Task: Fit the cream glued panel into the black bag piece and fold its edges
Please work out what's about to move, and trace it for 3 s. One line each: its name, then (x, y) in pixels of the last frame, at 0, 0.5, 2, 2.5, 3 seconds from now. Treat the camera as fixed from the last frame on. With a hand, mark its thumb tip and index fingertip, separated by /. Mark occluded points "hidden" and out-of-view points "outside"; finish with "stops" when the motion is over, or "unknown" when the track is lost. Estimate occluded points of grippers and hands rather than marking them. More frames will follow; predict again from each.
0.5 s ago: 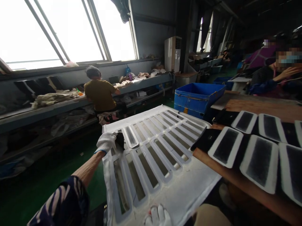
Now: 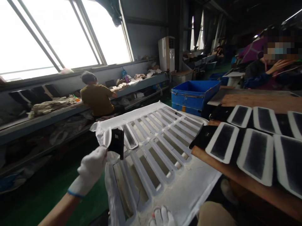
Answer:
cream-edged panel with black zip pocket: (114, 141) (155, 165) (170, 184) stops
left hand: (104, 153)/(106, 153) (126, 173)/(128, 177) (155, 206)/(156, 199) (129, 168)/(132, 170) (138, 149)/(136, 148)

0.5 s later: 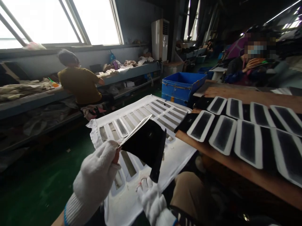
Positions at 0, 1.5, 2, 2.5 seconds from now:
cream-edged panel with black zip pocket: (144, 143) (156, 161) stops
left hand: (117, 151)/(118, 154) (143, 177)/(144, 173) (119, 151)/(122, 152) (129, 135)/(126, 134)

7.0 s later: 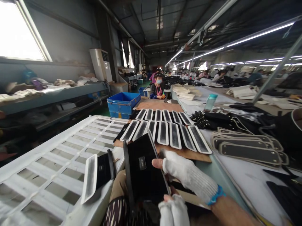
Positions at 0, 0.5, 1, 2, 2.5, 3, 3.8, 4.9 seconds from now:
black bag piece with cream rim: (182, 193) (182, 193) (182, 193) (176, 185) (172, 187) (172, 186) (162, 186) (165, 189)
cream-edged panel with black zip pocket: (145, 169) (162, 181) (170, 154) (174, 159) (173, 167) (176, 167) (166, 178) (167, 182)
right hand: (153, 160)/(162, 163) (167, 161)/(169, 167) (184, 160)/(179, 146) (187, 169)/(182, 150) (185, 174)/(182, 157) (189, 179)/(177, 155) (181, 197)/(168, 176) (183, 202)/(169, 187)

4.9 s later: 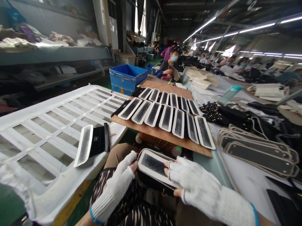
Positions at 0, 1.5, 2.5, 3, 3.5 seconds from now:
black bag piece with cream rim: (161, 180) (160, 179) (175, 177) (177, 173) (178, 175)
cream-edged panel with black zip pocket: (163, 169) (162, 169) (175, 175) (176, 173) (176, 176)
left hand: (138, 162)/(133, 154) (143, 162)/(138, 151) (137, 161)/(131, 155) (145, 154)/(142, 155) (144, 157)/(141, 161)
right hand: (177, 194)/(165, 175) (172, 177)/(163, 175) (149, 170)/(145, 165) unknown

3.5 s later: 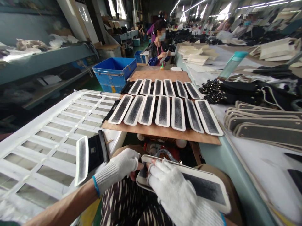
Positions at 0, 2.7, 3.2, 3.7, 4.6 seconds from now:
black bag piece with cream rim: (182, 190) hidden hidden (167, 185) (166, 185)
cream-edged panel with black zip pocket: (182, 182) hidden (182, 184) (169, 176) (166, 177)
right hand: (152, 179)/(147, 178) (205, 176)/(201, 172) unknown

